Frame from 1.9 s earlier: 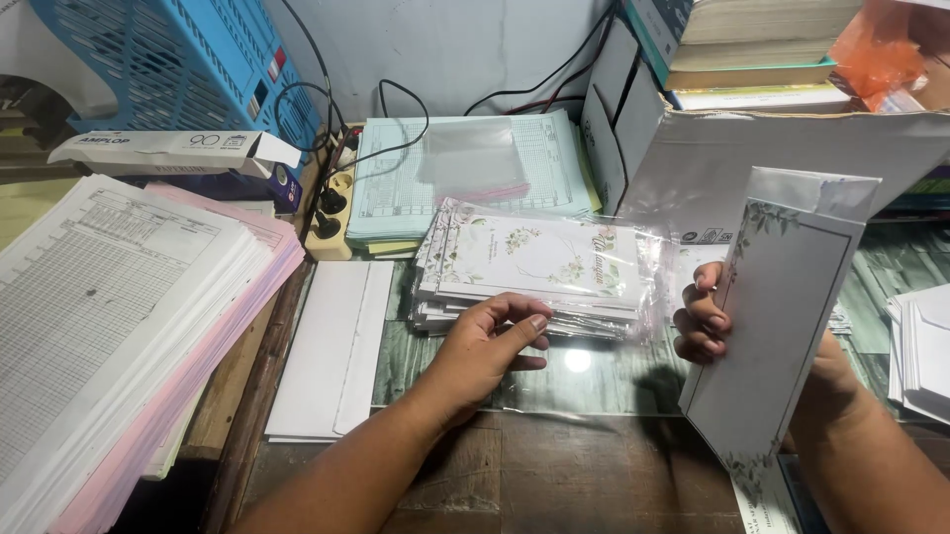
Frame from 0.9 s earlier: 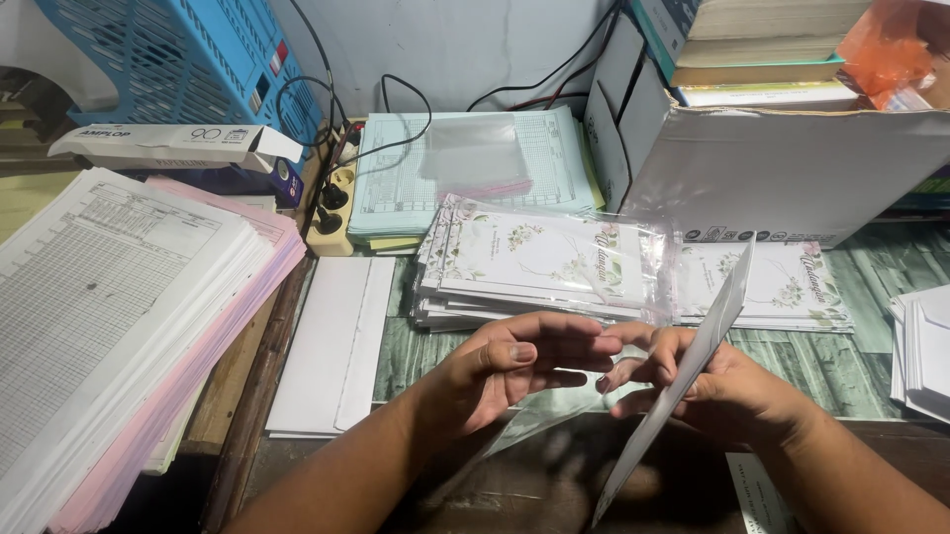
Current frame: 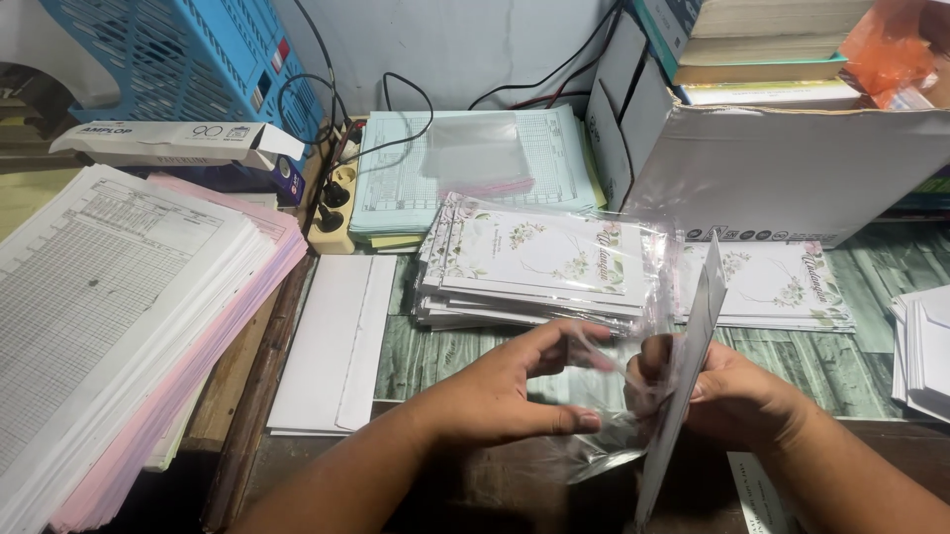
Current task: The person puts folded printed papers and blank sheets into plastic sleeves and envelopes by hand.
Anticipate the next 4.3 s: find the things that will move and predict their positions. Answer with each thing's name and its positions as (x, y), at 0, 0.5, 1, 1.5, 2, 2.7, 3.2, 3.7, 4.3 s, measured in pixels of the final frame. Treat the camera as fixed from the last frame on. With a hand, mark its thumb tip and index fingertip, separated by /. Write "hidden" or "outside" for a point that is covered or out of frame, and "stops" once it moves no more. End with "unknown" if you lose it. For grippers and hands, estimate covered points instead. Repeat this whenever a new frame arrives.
floral invitation card with white envelope inside: (684, 374) (667, 330) (668, 361) (625, 406) (629, 443) (766, 231) (754, 237) (720, 270) (699, 270)
clear plastic sleeve: (609, 400) (571, 315) (571, 305) (514, 391) (519, 457) (556, 399) (558, 415) (552, 423) (542, 445)
left hand: (594, 426)/(612, 342) (530, 338)/(528, 319) (526, 325)/(514, 320) (530, 354)/(534, 349) (534, 336)/(539, 318) (549, 333)/(553, 327) (572, 363)/(569, 355) (580, 379)/(581, 360) (575, 358)/(577, 368)
right hand: (687, 394)/(663, 379) (674, 349)/(641, 318) (678, 365)/(637, 346) (650, 402)/(602, 371) (652, 431)/(607, 403) (769, 269)/(757, 222) (769, 265)/(767, 224) (726, 304)/(723, 271) (699, 313)/(710, 270)

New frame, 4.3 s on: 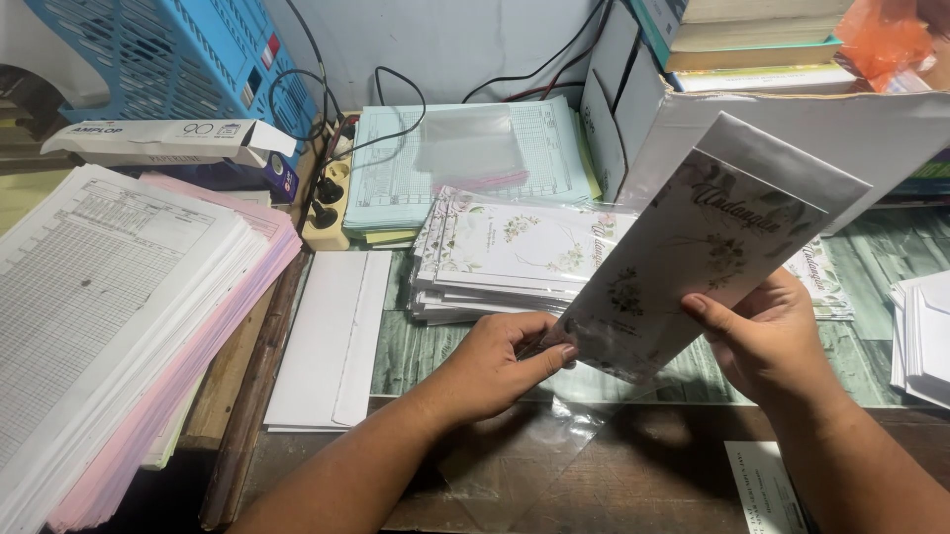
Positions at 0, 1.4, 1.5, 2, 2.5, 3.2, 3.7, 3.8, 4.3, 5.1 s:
floral invitation card with white envelope inside: (695, 260) (599, 334) (605, 335) (598, 316) (639, 333) (579, 400) (575, 299) (559, 253) (542, 245) (537, 242)
clear plastic sleeve: (537, 438) (534, 407) (561, 380) (598, 315) (639, 320) (585, 397) (583, 295) (568, 253) (552, 246) (546, 244)
left hand: (570, 350)/(572, 359) (567, 325)/(578, 320) (570, 328)/(584, 313) (569, 307)/(588, 277) (562, 353)/(570, 313) (536, 367)/(537, 359) (471, 307)/(485, 261) (443, 241)/(429, 196) (494, 288)/(471, 239) (493, 289)/(461, 230)
right hand: (694, 303)/(706, 259) (692, 325)/(690, 269) (722, 315)/(710, 281) (679, 298)/(668, 286) (745, 248)/(708, 230) (678, 330)/(664, 313) (681, 260)/(681, 253) (675, 239)/(677, 226) (657, 253)/(679, 193) (625, 294)/(623, 250)

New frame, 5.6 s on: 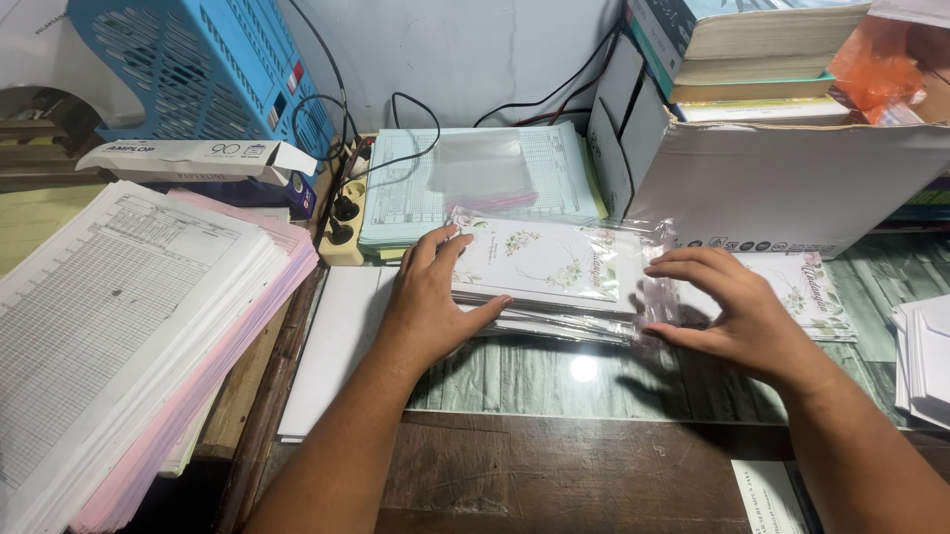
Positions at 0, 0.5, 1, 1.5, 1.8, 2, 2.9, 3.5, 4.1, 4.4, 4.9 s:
floral invitation card with blue-cornered inside: (787, 286) (787, 286) (769, 267) (771, 219) (800, 197) hidden (671, 386) hidden (574, 359) (577, 349) (579, 358)
white envelope: (337, 337) (337, 337) (337, 337) (337, 337) (337, 337) (337, 337) (337, 337) (337, 337) (337, 337) (337, 337) (356, 306)
left hand: (506, 300)/(470, 236) (463, 277)/(436, 274) (465, 184)/(472, 176) (438, 199)/(430, 189) (454, 327)/(436, 300) (528, 357)/(522, 323) (600, 404)/(623, 345) (517, 403)/(581, 294) (539, 348)/(514, 271) (410, 300)/(378, 293) (397, 340)/(375, 338)
right hand: (648, 335)/(647, 273) (750, 344)/(736, 286) (745, 338)/(728, 291) (771, 312)/(751, 291) (815, 271)/(803, 253) (747, 348)/(740, 324) (738, 359)/(760, 277) (756, 304)/(767, 222) (678, 355)/(668, 369) (664, 349)/(654, 363) (666, 344)/(655, 350)

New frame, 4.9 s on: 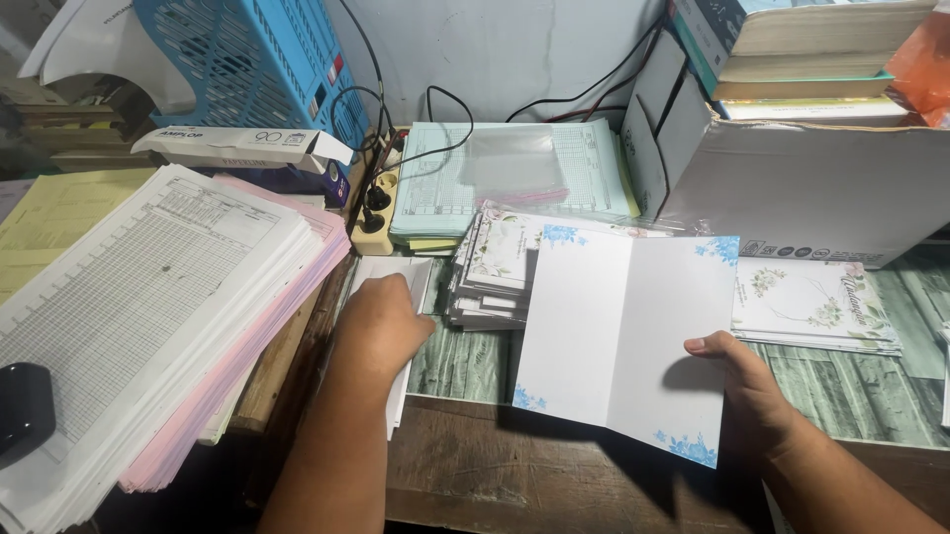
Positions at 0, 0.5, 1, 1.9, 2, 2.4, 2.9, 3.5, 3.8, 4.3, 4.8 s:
floral invitation card with blue-cornered inside: (622, 335) (612, 334) (553, 276) (583, 327) (588, 324) (582, 331) (581, 335) (584, 353) (616, 345) (630, 331) (643, 337)
white envelope: (389, 289) (454, 271) (639, 358) (665, 314) (666, 312) (663, 322) (656, 330) (644, 333) (626, 230) (651, 285) (659, 284)
left hand: (426, 325)/(404, 322) (420, 280)/(412, 231) (595, 331)/(579, 277) (455, 248)/(575, 272) (446, 244)/(565, 248) (523, 296)/(590, 302) (551, 306)/(595, 299) (581, 313)/(590, 290) (602, 337)/(590, 309) (611, 355)/(600, 321) (605, 354)/(609, 325)
right hand: (697, 344)/(684, 350) (681, 350)/(660, 359) (647, 368)/(636, 342) (677, 327)/(664, 287) (680, 325)/(669, 282) (676, 323)/(674, 283) (668, 324)/(678, 279) (657, 327)/(671, 274) (685, 324)/(650, 281) (653, 367)/(670, 324) (653, 364)/(659, 332)

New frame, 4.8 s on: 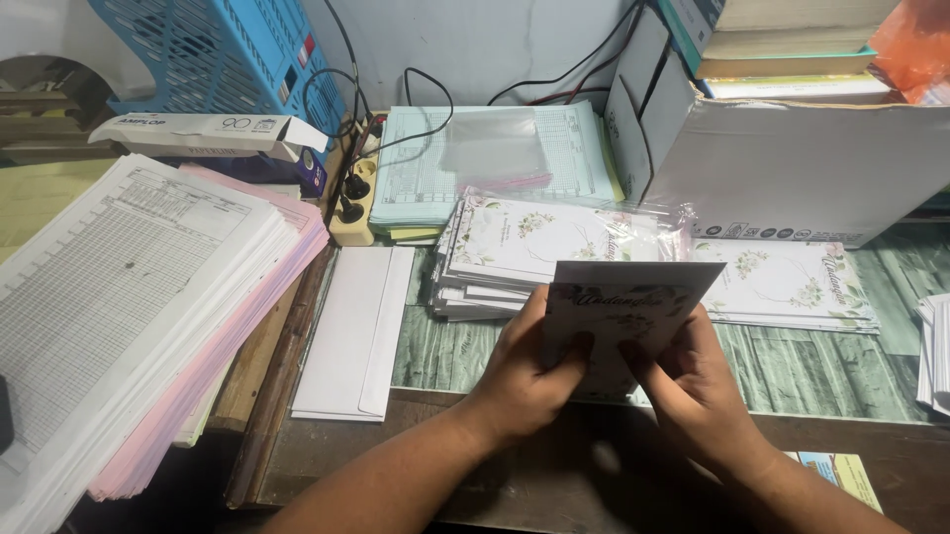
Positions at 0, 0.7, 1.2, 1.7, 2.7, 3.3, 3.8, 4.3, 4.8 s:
floral invitation card with blue-cornered inside: (623, 323) (609, 396) (603, 391) (617, 378) (683, 382) (708, 409) (711, 418) (732, 270) (679, 230)
white envelope: (638, 270) (568, 313) (563, 316) (588, 283) hidden hidden hidden (808, 141) (717, 90)
clear plastic sleeve: (497, 148) (497, 148) (522, 135) (514, 71) (606, 385) (576, 385) (536, 401) (532, 401) (499, 423)
left hand: (585, 343)/(589, 313) (490, 164)/(501, 143) (481, 139)/(491, 151) (485, 18)/(490, 23) (605, 440)/(603, 387) (517, 286)/(526, 257) (508, 283)/(512, 271) (514, 319)/(525, 313) (555, 333)/(556, 328)
right hand: (634, 351)/(640, 318) (648, 387)/(649, 324) (639, 389)/(626, 323) (639, 365)/(614, 307) (695, 371)/(639, 340) (712, 421)/(680, 410) (712, 427)/(707, 418) (765, 273)/(745, 232) (715, 215)/(698, 174)

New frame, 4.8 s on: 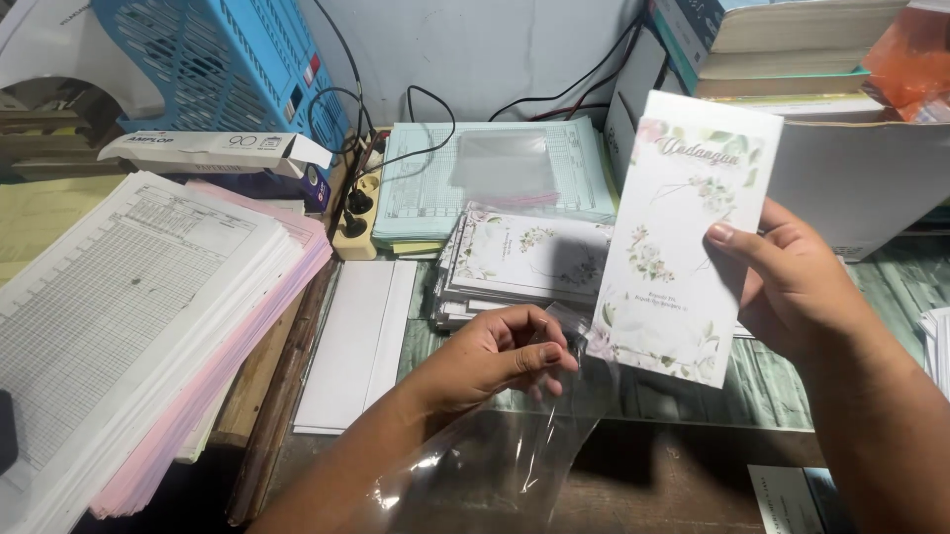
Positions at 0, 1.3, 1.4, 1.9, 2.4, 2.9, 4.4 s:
floral invitation card with blue-cornered inside: (680, 249) (652, 319) (652, 322) (677, 308) (652, 306) (632, 298) (618, 340)
white envelope: (715, 114) (707, 232) (694, 225) (708, 200) (681, 183) (701, 196) hidden
clear plastic sleeve: (505, 445) (488, 446) (488, 446) (531, 446) (523, 454) (529, 440) (622, 337)
left hand: (559, 352)/(560, 347) (562, 382)/(568, 351) (561, 376)/(567, 347) (546, 364)/(555, 336) (551, 413)/(566, 358) (549, 382)/(560, 345) (586, 352)/(589, 309)
right hand: (715, 235)/(698, 194) (685, 293)/(663, 264) (685, 292)/(676, 273) (714, 277)/(704, 257) (682, 294)/(665, 254) (653, 315)/(642, 293) (689, 357)/(695, 286)

